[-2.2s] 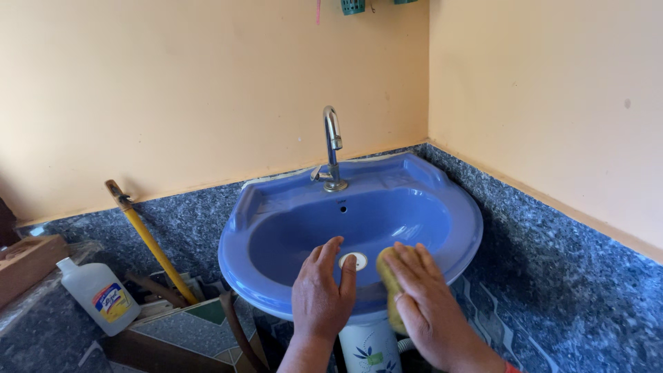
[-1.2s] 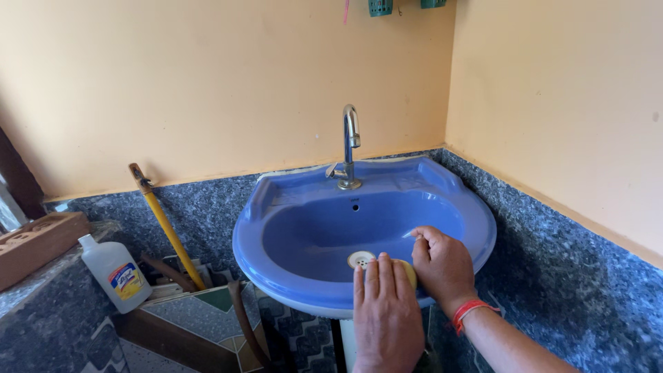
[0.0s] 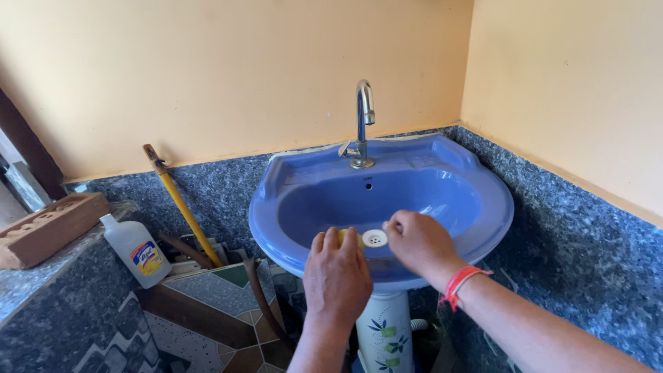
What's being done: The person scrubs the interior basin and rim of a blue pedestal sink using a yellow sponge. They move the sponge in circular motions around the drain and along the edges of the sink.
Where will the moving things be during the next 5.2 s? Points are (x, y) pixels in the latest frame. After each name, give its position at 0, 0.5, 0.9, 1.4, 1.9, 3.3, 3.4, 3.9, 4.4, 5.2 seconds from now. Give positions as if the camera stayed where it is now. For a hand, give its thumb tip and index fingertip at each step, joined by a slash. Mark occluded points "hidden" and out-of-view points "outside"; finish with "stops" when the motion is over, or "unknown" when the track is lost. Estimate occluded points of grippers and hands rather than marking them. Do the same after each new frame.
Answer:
yellow scrubbing sponge: (343, 245) (305, 241) (329, 253) (329, 254) (309, 244) (277, 218) (275, 216) (302, 234) (320, 242) (278, 226)
left hand: (357, 248)/(352, 230) (316, 245)/(315, 222) (336, 255)/(337, 241) (333, 261)/(332, 244) (311, 246)/(315, 230) (286, 217)/(292, 205) (281, 215)/(285, 203) (301, 229)/(308, 215) (314, 235)/(320, 222) (277, 223)/(283, 210)
right hand: (385, 224)/(392, 236) (358, 235)/(366, 250) (359, 239)/(367, 250) (361, 240)/(369, 250) (363, 238)/(368, 249) (365, 235)/(376, 249) (364, 234)/(376, 249) (363, 234)/(375, 250) (362, 233)/(372, 247) (343, 231)/(350, 229)

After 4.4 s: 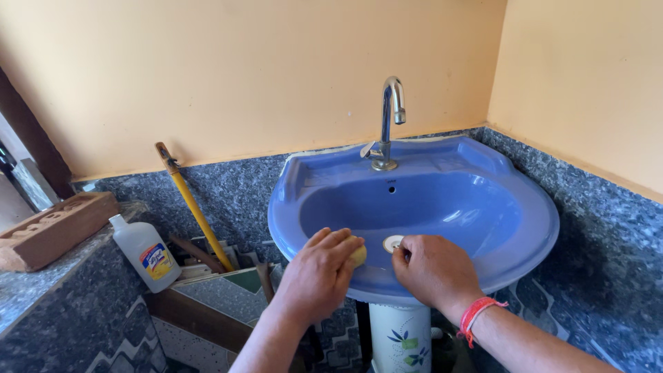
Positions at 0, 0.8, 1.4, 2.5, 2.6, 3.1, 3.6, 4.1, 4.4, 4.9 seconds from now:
yellow scrubbing sponge: (349, 257) (302, 238) (281, 225) (293, 237) (289, 218) (303, 215) (307, 227) (299, 218) (303, 241) (305, 245)
left hand: (343, 249)/(349, 235) (302, 235)/(307, 220) (282, 225)/(290, 209) (290, 235)/(300, 218) (289, 220)/(299, 207) (305, 215)/(312, 206) (306, 223)/(315, 211) (297, 220)/(308, 212) (301, 249)/(311, 231) (302, 245)/(308, 224)
right hand: (396, 249)/(405, 264) (374, 246)/(380, 243) (303, 282)/(331, 260) (304, 280)/(328, 260) (303, 277)/(329, 262) (303, 277)/(329, 259) (300, 276)/(328, 262) (298, 278)/(331, 256) (304, 275)/(328, 247) (317, 278)/(327, 241)

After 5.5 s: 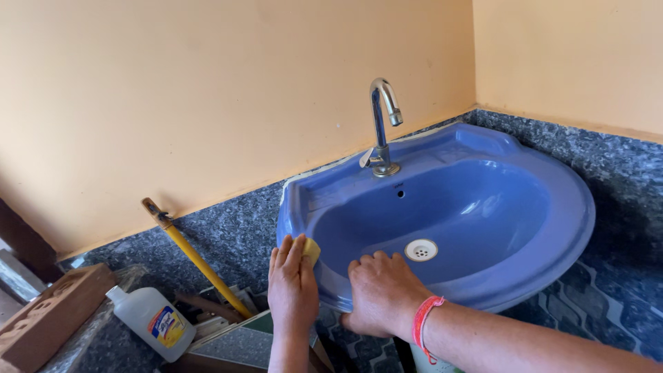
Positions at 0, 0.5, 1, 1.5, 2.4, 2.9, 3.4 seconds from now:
yellow scrubbing sponge: (305, 255) (310, 261) (328, 270) (328, 272) (329, 295) (398, 324) (494, 286)
left hand: (306, 252)/(304, 233) (312, 263)/(310, 240) (323, 274)/(321, 249) (326, 279)/(327, 251) (298, 250)/(305, 240) (326, 260)/(311, 250) (388, 257)/(369, 247)
right hand: (353, 315)/(367, 282) (350, 313)/(370, 290) (355, 304)/(368, 293) (349, 306)/(365, 296) (325, 329)/(323, 263) (390, 344)/(379, 287) (493, 301)/(462, 265)

